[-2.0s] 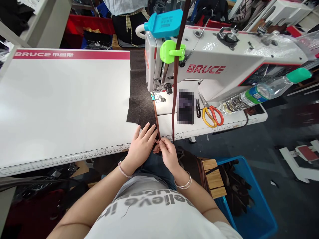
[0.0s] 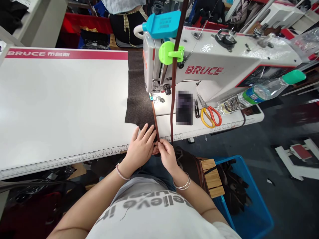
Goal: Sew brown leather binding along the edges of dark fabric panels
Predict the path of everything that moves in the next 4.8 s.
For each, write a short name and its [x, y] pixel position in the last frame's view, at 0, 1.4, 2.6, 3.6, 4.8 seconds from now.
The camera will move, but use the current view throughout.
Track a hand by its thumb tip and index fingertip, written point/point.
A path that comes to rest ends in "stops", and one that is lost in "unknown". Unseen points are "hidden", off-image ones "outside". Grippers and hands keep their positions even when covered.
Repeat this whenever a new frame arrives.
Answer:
dark brown fabric panel: [140, 109] [141, 108] [142, 102] [146, 132] [142, 129]
brown leather binding strip: [158, 133] [158, 132] [157, 129] [158, 127] [171, 113]
left hand: [154, 143]/[157, 132] [151, 138]/[154, 132] [149, 124]/[154, 117] [148, 116]/[154, 110] [144, 108]/[139, 110]
right hand: [158, 141]/[155, 146] [158, 141]/[156, 145] [158, 137]/[155, 141] [158, 135]/[154, 139] [150, 104]/[153, 106]

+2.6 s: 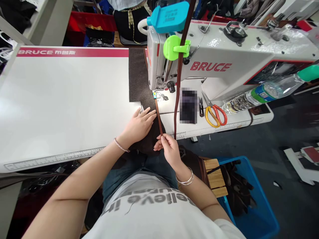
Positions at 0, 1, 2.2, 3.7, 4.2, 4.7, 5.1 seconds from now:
dark brown fabric panel: [146, 100] [149, 130] [145, 127] [146, 125] stops
brown leather binding strip: [160, 127] [161, 126] [175, 111] [177, 110] stops
left hand: [152, 122]/[158, 115] [151, 114]/[157, 108] [147, 106]/[143, 108] [151, 104]/[143, 96] [152, 103]/[143, 98] [152, 105]/[143, 97] [152, 105]/[146, 97]
right hand: [161, 135]/[157, 139] [161, 133]/[157, 138] [153, 102]/[157, 104] [155, 101]/[157, 104] unknown

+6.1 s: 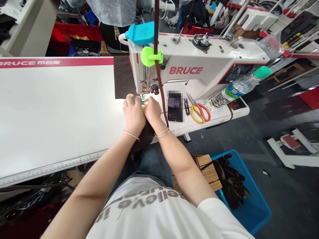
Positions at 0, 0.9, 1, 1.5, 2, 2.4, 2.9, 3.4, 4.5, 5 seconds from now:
dark brown fabric panel: [146, 133] [139, 136] [140, 135] [141, 135] [142, 135] [143, 134] [142, 129] [141, 125] [138, 121] [136, 120]
brown leather binding strip: [165, 112] [147, 114] [148, 118] [151, 130] [150, 130] [150, 129] [151, 128] stops
left hand: [141, 106]/[141, 101] [146, 121]/[145, 109] [146, 122]/[145, 109] [146, 123]/[146, 113] [147, 122]/[147, 111] [147, 121]/[145, 115] [145, 118]/[145, 113] [141, 116]/[144, 111] [131, 123]/[140, 114] [131, 121]/[137, 112]
right hand: [144, 105]/[145, 101] [147, 119]/[146, 117] [149, 125]/[147, 125] [152, 139]/[149, 143] [151, 139]/[147, 143] [151, 137]/[148, 143] [152, 136]/[149, 141] [152, 136]/[150, 140] [153, 136]/[150, 140] [150, 135]/[148, 139]

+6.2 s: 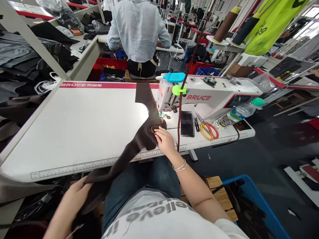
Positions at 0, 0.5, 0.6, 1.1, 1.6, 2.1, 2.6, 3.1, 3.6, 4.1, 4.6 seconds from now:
dark brown fabric panel: [138, 138] [134, 138] [133, 139] [131, 136] [131, 136] [132, 135] [132, 135] [131, 134] [131, 135] [130, 135] [128, 134]
brown leather binding strip: [154, 127] [154, 127] [153, 127] [161, 126] [161, 132] [166, 139] stops
right hand: [156, 134]/[152, 135] [156, 135]/[151, 134] [156, 135]/[151, 135] [156, 135]/[152, 135] [160, 138]/[158, 141] [166, 147]/[161, 148] [165, 147]/[161, 148] [165, 147]/[162, 149] [165, 148]/[162, 147] [167, 146]/[163, 150] [168, 146]/[165, 151]

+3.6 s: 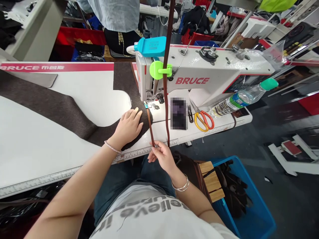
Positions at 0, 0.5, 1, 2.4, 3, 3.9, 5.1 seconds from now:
dark brown fabric panel: [107, 134] [106, 134] [102, 134] [101, 129] stops
left hand: [142, 122]/[143, 112] [143, 123]/[143, 113] [136, 130]/[140, 120] [127, 134]/[133, 125] stops
right hand: [151, 147]/[149, 145] [153, 144]/[150, 148] [154, 144]/[152, 149] stops

